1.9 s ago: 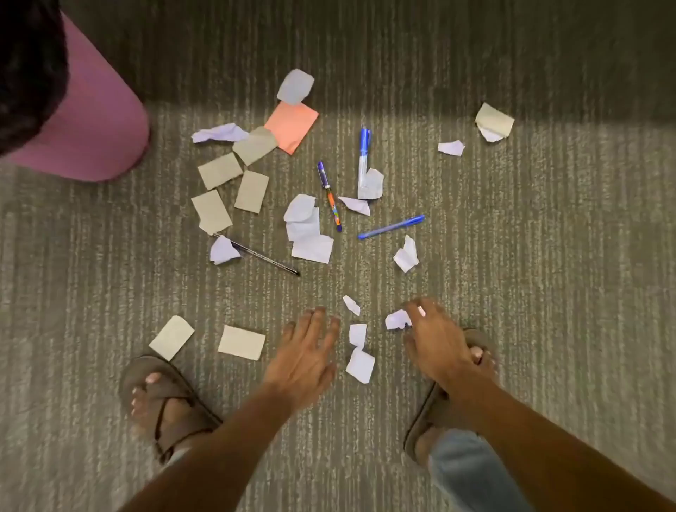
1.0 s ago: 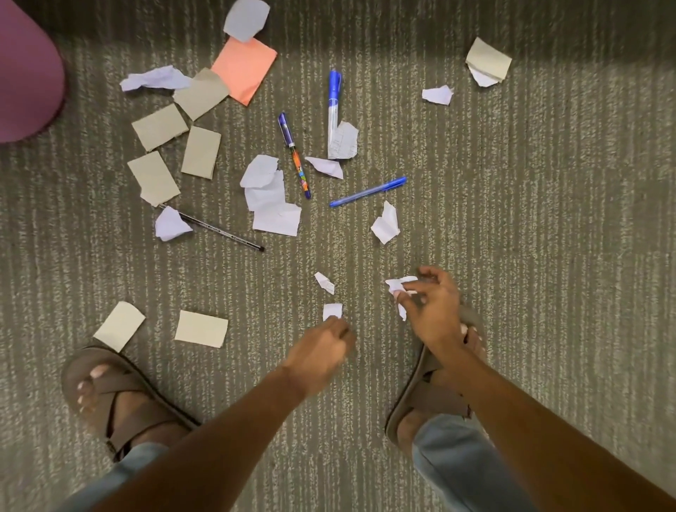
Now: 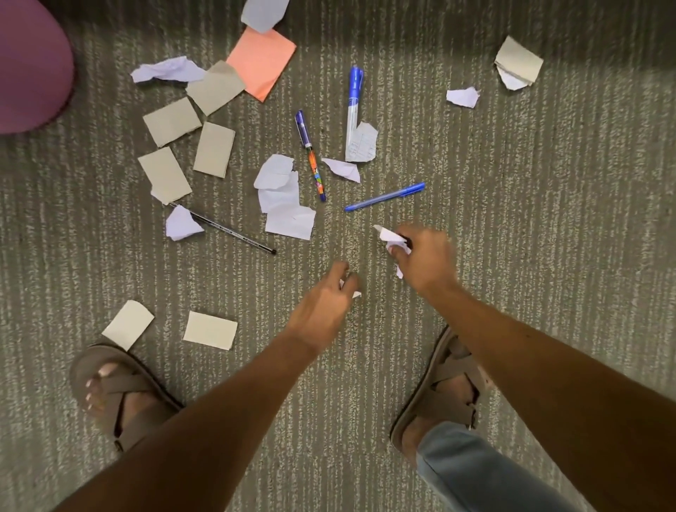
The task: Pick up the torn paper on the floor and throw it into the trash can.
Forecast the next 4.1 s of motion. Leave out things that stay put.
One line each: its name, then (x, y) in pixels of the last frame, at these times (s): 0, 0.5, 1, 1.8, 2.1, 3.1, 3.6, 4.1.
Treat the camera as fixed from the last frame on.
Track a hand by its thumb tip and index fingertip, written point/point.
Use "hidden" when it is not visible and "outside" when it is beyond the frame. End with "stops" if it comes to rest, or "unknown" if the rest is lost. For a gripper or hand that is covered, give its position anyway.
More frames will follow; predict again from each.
torn white paper scrap: (395, 245) (393, 249) (273, 171) outside outside hidden hidden hidden
white paper scrap: (355, 293) (337, 287) (163, 216) outside outside hidden hidden hidden
beige cardboard piece: (128, 324) (128, 324) (128, 324) (128, 324) (128, 324) (135, 317) (138, 313) (151, 326)
beige cardboard piece: (210, 330) (210, 330) (210, 330) (210, 330) (210, 330) (210, 330) (206, 328) (193, 332)
left hand: (326, 310)/(356, 276) (322, 290)/(336, 278) (179, 213)/(157, 208) outside outside outside (133, 326)/(106, 291) (129, 331)/(133, 315)
right hand: (393, 244)/(392, 229) (387, 253)/(392, 240) (256, 187)/(264, 178) unknown

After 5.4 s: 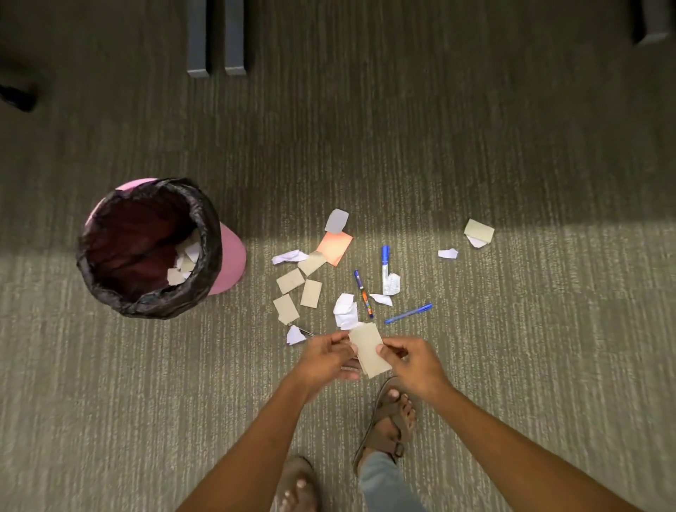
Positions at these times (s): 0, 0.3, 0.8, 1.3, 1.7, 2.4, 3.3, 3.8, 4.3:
beige cardboard piece: (368, 349) (382, 337) (346, 317) (294, 284) (334, 272) (439, 261) (419, 273) (366, 287) (313, 294)
beige cardboard piece: (370, 349) (384, 337) (346, 316) hidden hidden hidden hidden hidden hidden
beige cardboard piece with white scrap: (478, 232) (478, 232) (478, 232) (478, 232) (478, 232) (478, 231) (471, 249) (408, 254) (377, 287)
left hand: (356, 351)/(361, 338) (367, 339)/(370, 319) (334, 324)/(333, 298) (283, 291)/(285, 281) (322, 271)/(323, 265) (432, 261)/(431, 253) (411, 275)/(410, 268) (357, 287)/(357, 286) (306, 292)/(304, 291)
right hand: (378, 347)/(375, 342) (392, 334)/(392, 331) (354, 315)/(355, 314) (380, 265)/(373, 274) (399, 240)/(393, 247) (489, 227)/(494, 215) (471, 248)/(475, 247) (406, 256)/(408, 250) (373, 288)/(376, 283)

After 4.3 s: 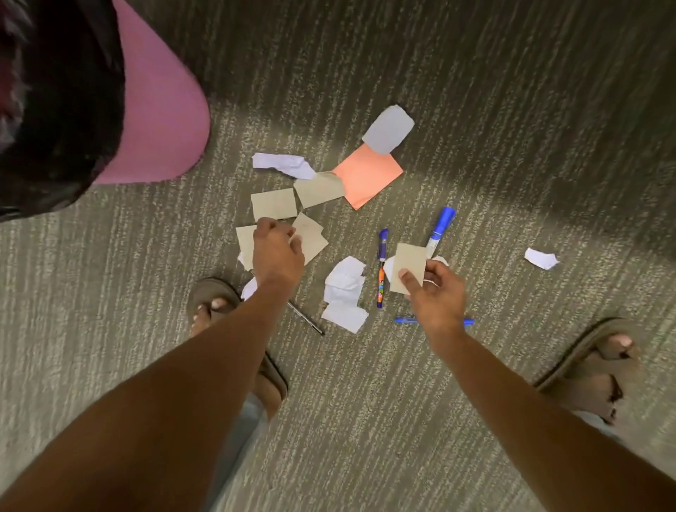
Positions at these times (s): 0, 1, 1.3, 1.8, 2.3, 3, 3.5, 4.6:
beige cardboard piece: (304, 241) (260, 241) (261, 240) (242, 266) outside outside hidden hidden
beige cardboard piece with white scrap: (408, 268) (319, 194) (322, 192) (330, 226) (92, 75) outside hidden hidden
beige cardboard piece: (246, 246) (253, 234) hidden hidden hidden hidden hidden hidden
crumpled white paper scrap: (249, 289) (249, 289) (249, 289) (249, 289) (249, 289) (249, 289) (249, 289) (282, 297)
left hand: (293, 235)/(290, 231) (247, 247)/(244, 243) (246, 245)/(244, 237) (234, 265)/(233, 246) outside outside (132, 247)/(143, 241) (275, 302)/(278, 293)
right hand: (403, 273)/(412, 269) (326, 198)/(322, 184) (328, 189)/(325, 176) (336, 230)/(346, 222) (35, 73)/(129, 69) outside (306, 165)/(301, 145) (363, 276)/(359, 267)

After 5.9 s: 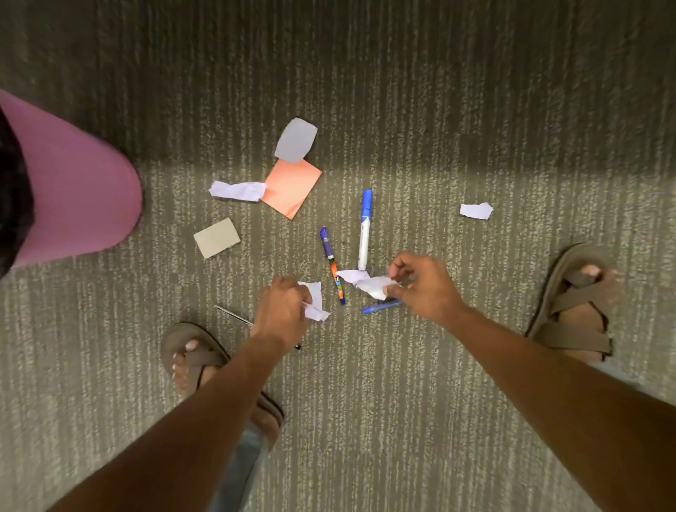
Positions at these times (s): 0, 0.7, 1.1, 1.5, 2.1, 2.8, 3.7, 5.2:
crumpled white paper scrap: (315, 310) (314, 314) (306, 303) (308, 284) (299, 273) (355, 257) (197, 253) hidden
white paper scrap: (376, 286) (347, 279) (351, 289) (343, 275) (382, 257) (471, 199) (263, 167) hidden
small white paper scrap: (476, 211) (476, 211) (476, 211) (476, 211) (476, 211) (472, 198) hidden hidden
left hand: (296, 307)/(308, 302) (295, 317)/(307, 305) (300, 306)/(299, 293) (303, 289)/(302, 276) (294, 279)/(290, 265) (350, 265)/(336, 244) (194, 264)/(190, 243) (151, 217)/(151, 217)
right hand: (386, 293)/(389, 279) (361, 289)/(360, 283) (361, 301)/(366, 294) (344, 284)/(358, 281) (387, 276)/(411, 260) (474, 208)/(486, 207) (295, 203)/(318, 193) (234, 71)/(244, 66)

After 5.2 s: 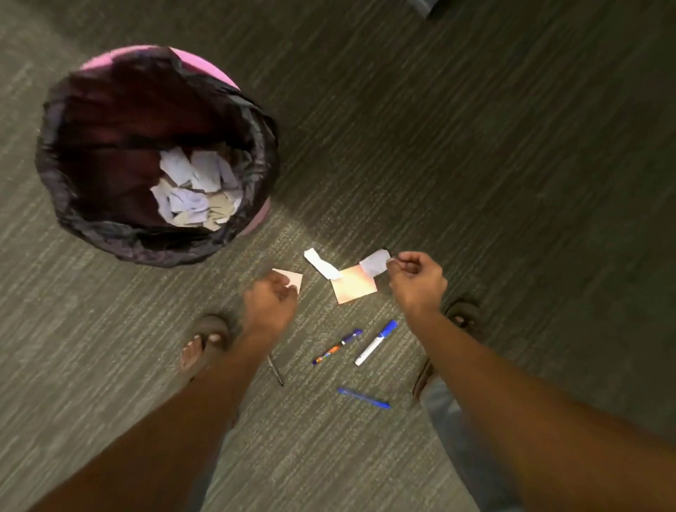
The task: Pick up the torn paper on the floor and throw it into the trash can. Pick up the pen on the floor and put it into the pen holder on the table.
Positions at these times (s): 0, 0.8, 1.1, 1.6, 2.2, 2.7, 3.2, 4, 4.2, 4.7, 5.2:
beige cardboard piece: (288, 280) (294, 288) (294, 286) (286, 287) (108, 196) hidden hidden hidden hidden hidden hidden
rounded white paper scrap: (375, 263) (375, 263) (320, 273) (334, 280) (241, 172) (200, 173) (200, 173) hidden hidden hidden hidden
long white paper strip: (322, 265) (322, 265) (316, 258) (330, 264) (175, 118) hidden hidden hidden hidden hidden hidden
left hand: (294, 290)/(291, 287) (287, 284)/(295, 279) (289, 281)/(290, 275) (281, 285)/(276, 279) (98, 199)/(99, 204) (49, 311)/(74, 335) (171, 366)/(152, 377) outside (278, 459)/(264, 467) (251, 399)/(244, 407) (305, 367)/(299, 362)
right hand: (394, 260)/(400, 259) (372, 267)/(379, 262) (321, 275)/(327, 268) (322, 282)/(329, 282) (144, 169)/(164, 161) (270, 255)/(271, 257) (322, 408)/(326, 410) outside/(399, 508) (379, 483)/(379, 477) (358, 430)/(360, 433) (371, 397)/(388, 407)

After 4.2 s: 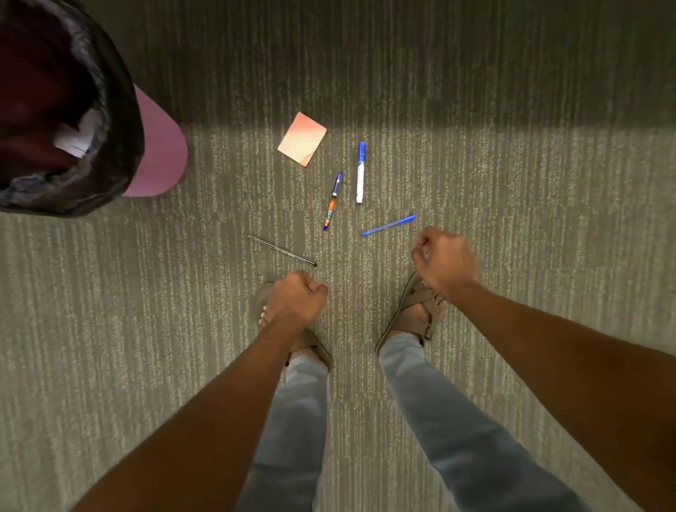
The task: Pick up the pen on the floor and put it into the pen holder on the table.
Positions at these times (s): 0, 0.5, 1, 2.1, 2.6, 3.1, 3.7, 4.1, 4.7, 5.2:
blue ballpoint pen: (389, 225) (389, 225) (390, 224) (370, 214) (368, 225) (376, 219) (394, 217) (428, 213) outside hidden
orange and purple pen: (333, 202) (333, 202) (333, 202) (366, 213) (364, 224) (373, 217) (391, 214) (424, 209) outside hidden
white marker with blue cap: (360, 172) (360, 172) (360, 172) (360, 172) (360, 172) (360, 172) (366, 173) (377, 184) outside hidden
left hand: (323, 284)/(314, 295) (290, 282)/(286, 289) (315, 233)/(308, 233) (366, 226)/(366, 214) (362, 237)/(363, 225) (370, 230)/(371, 219) (369, 168)/(362, 143) (379, 181)/(378, 149) outside unknown
right hand: (421, 246)/(421, 244) (395, 245)/(400, 248) (392, 219)/(414, 217) (364, 208)/(370, 204) (364, 224)/(378, 191) (371, 207)/(383, 184) (394, 204)/(409, 184) (430, 200)/(448, 179) unknown

